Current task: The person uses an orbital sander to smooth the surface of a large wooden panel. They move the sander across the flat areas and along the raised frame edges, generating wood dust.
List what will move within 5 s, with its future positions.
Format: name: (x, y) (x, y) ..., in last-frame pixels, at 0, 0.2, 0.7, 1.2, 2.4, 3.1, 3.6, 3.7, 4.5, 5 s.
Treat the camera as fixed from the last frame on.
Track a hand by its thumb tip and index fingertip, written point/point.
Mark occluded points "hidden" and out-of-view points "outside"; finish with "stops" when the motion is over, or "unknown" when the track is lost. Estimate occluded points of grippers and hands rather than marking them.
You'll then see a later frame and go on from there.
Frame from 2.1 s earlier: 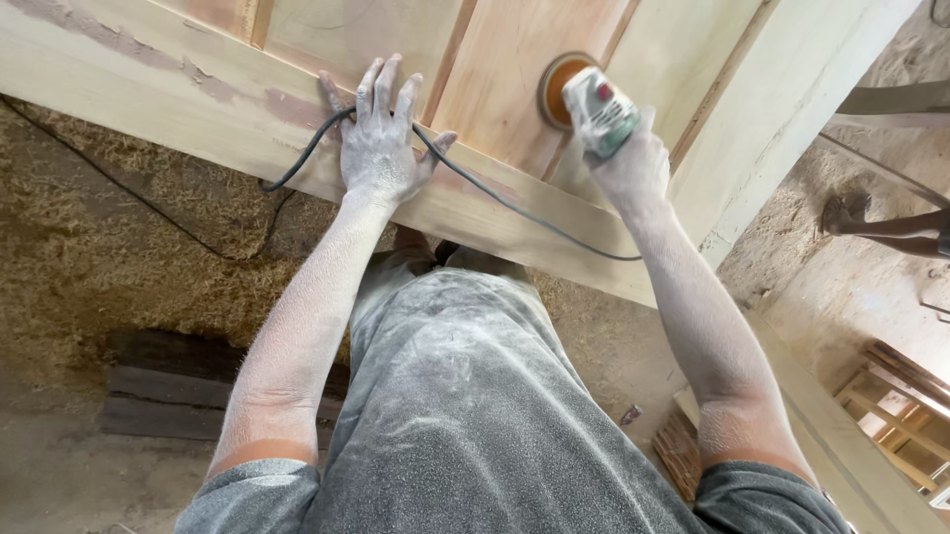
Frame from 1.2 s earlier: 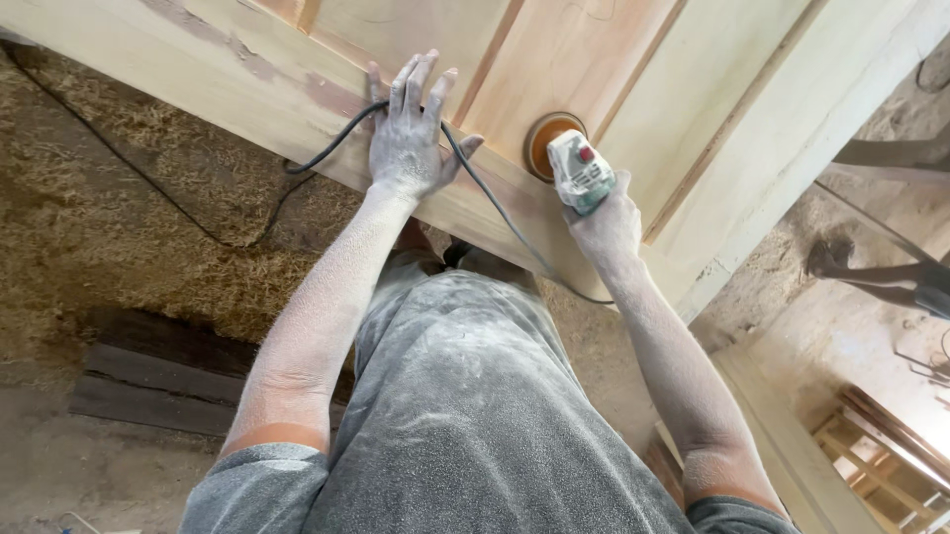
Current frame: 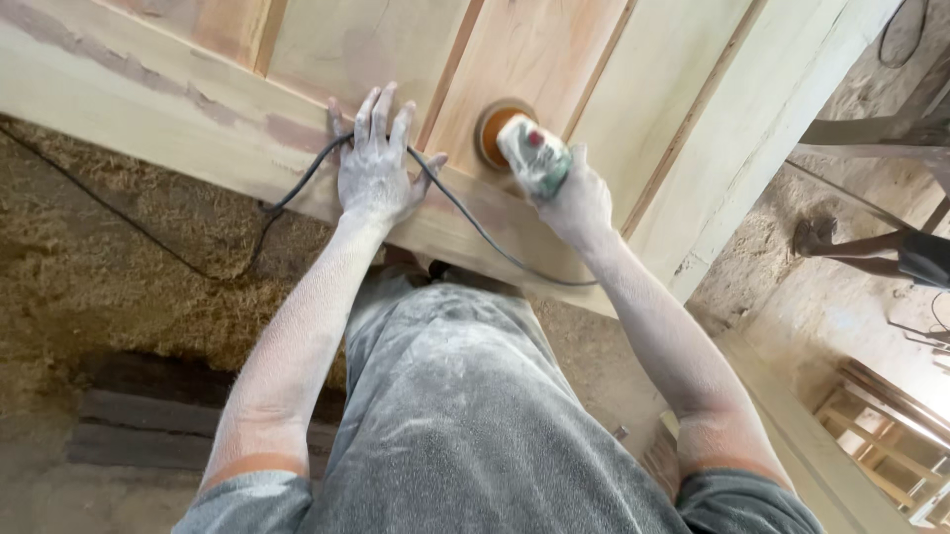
corded orbital sander with orange disc: (528, 151) (558, 128) (598, 47) (556, 41) (586, 24) (588, 27) outside outside outside outside
left hand: (445, 161)/(404, 106) (445, 159)/(403, 107) (442, 165)/(406, 113) (447, 162)/(404, 108) (444, 166)/(405, 115) (449, 175)/(406, 115) (440, 170)/(408, 149) (434, 172)/(409, 152) (426, 150)/(427, 120) outside
right hand: (534, 192)/(568, 159) (559, 168)/(596, 139) (583, 80)/(633, 55) (562, 89)/(598, 49) (583, 74)/(627, 38) (587, 77)/(629, 39) (612, 2)/outside outside (598, 47)/outside outside

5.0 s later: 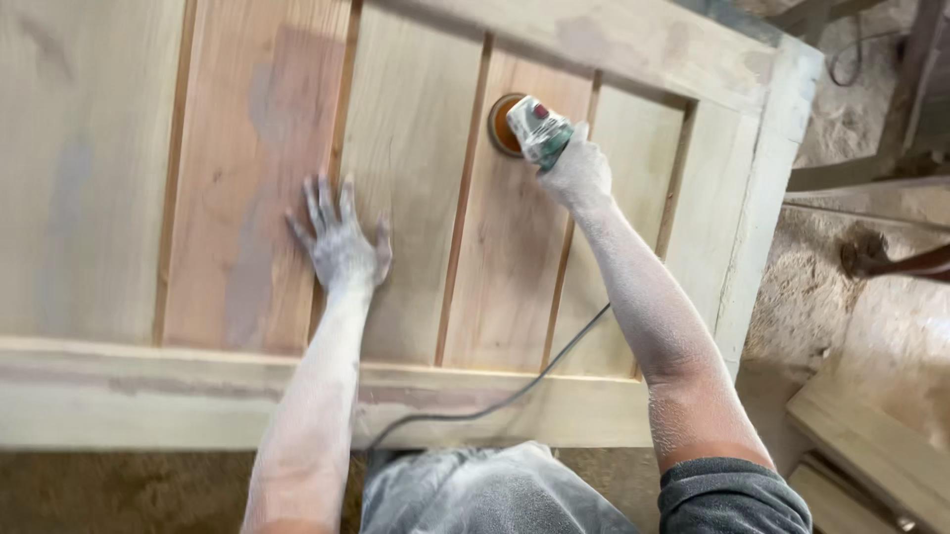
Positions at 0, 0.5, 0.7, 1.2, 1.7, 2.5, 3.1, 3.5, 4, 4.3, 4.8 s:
corded orbital sander with orange disc: (534, 129) (495, 212) (504, 142) (519, 60) (534, 67) (509, 55) (612, 93) (512, 58) (583, 82) (604, 99) (561, 255)
right hand: (542, 162)/(578, 122) (519, 242)/(537, 207) (520, 180)/(548, 144) (526, 107)/(558, 71) (544, 112)/(574, 74) (531, 106)/(557, 55) (603, 139)/(643, 108) (523, 105)/(554, 61) (578, 124)/(611, 93) (591, 142)/(629, 118) (560, 275)/(594, 253)

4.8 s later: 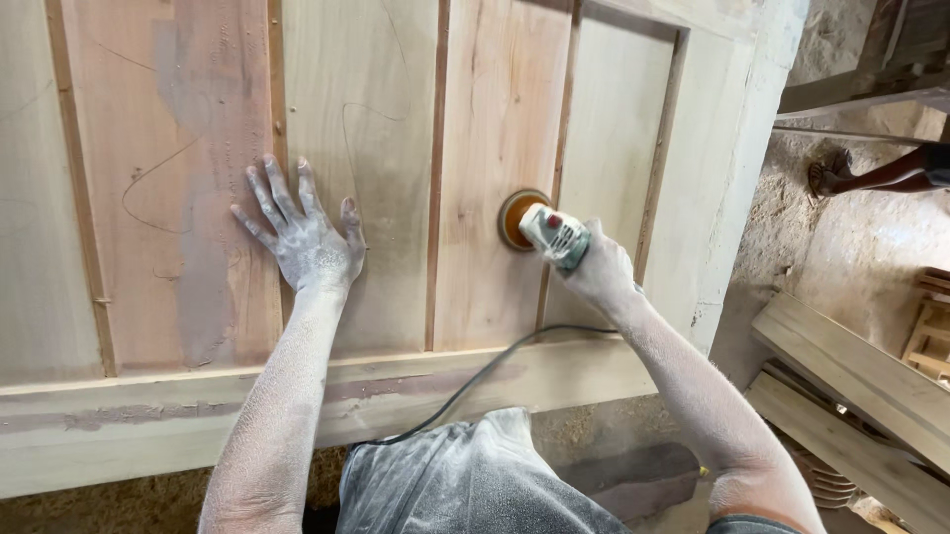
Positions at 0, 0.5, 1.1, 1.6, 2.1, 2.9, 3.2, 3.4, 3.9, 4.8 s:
corded orbital sander with orange disc: (551, 233) (568, 75) (497, 194) (511, 72) (481, 176) (493, 23) (554, 35) (543, 38) (523, 21) (473, 9)
right hand: (551, 256)/(586, 228) (568, 120)/(608, 84) (516, 225)/(540, 186) (526, 120)/(557, 74) (498, 211)/(523, 172) (504, 72)/(534, 26) (550, 86)/(585, 42) (539, 86)/(575, 47) (534, 76)/(564, 29) (495, 63)/(523, 10)

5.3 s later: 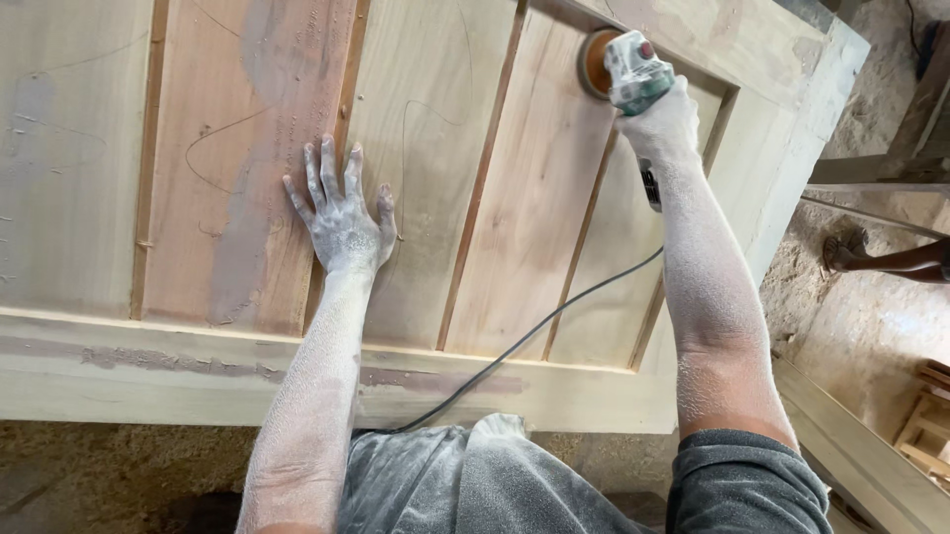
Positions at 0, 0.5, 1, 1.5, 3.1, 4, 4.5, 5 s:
corded orbital sander with orange disc: (632, 73) (548, 215) (629, 72) (550, 85) (534, 269) (328, 323) (327, 336) (441, 343)
left hand: (383, 188)/(353, 148) (390, 189)/(354, 146) (389, 187)/(351, 142) (387, 190)/(353, 145) (510, 346)/(511, 334) (351, 338)/(382, 322) (360, 347)/(392, 337) (476, 361)/(484, 351)
right hand: (619, 121)/(658, 91) (559, 245)/(586, 208) (614, 121)/(653, 92) (557, 131)/(582, 85) (533, 314)/(559, 266) (339, 367)/(334, 308) (336, 367)/(334, 320) (452, 378)/(448, 334)

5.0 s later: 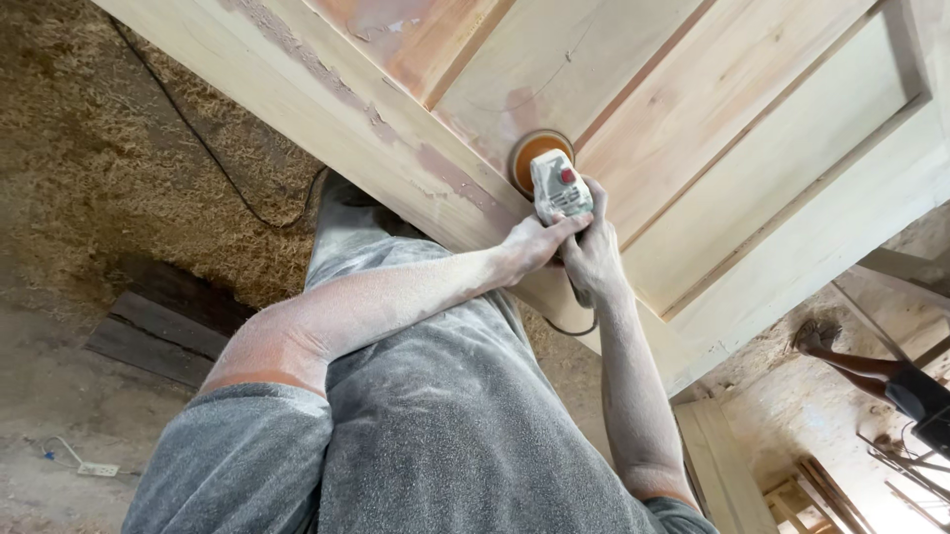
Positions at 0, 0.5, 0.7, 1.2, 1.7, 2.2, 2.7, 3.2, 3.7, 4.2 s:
corded orbital sander with orange disc: (557, 185) (512, 143) (480, 115) (508, 143) (532, 156) (451, 76) outside (499, 21) outside outside
left hand: (583, 217)/(576, 222) (540, 175)/(542, 180) (511, 143)/(516, 150) (534, 169)/(543, 175) (553, 191)/(555, 196) (476, 97)/(490, 113) (548, 27)/(556, 61) (534, 50)/(535, 74) outside outside
right hand: (560, 219)/(579, 174) (521, 178)/(538, 125) (489, 149)/(505, 93) (520, 177)/(531, 121) (545, 198)/(560, 144) (470, 122)/(488, 60) (535, 44)/(563, 0) (517, 65)/(540, 5) outside outside

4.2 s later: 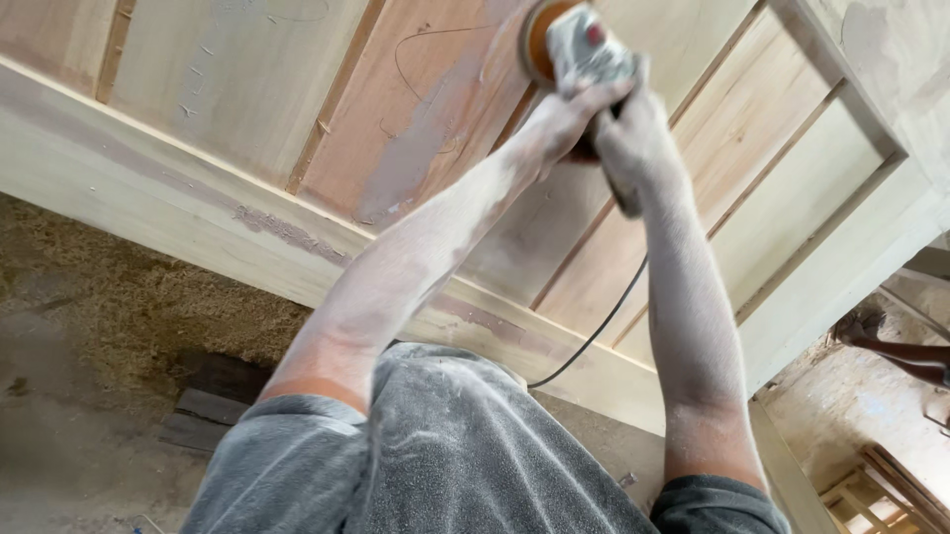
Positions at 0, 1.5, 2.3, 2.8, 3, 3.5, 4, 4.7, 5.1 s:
corded orbital sander with orange disc: (582, 53) (619, 4) outside outside outside outside outside (792, 22) outside
left hand: (619, 87)/(613, 103) (657, 34)/(646, 68) outside outside outside/(723, 11) outside outside (825, 46)/(771, 79) outside
right hand: (598, 102)/(627, 45) (649, 72)/(666, 14) outside outside outside outside outside (795, 70)/(805, 49) outside

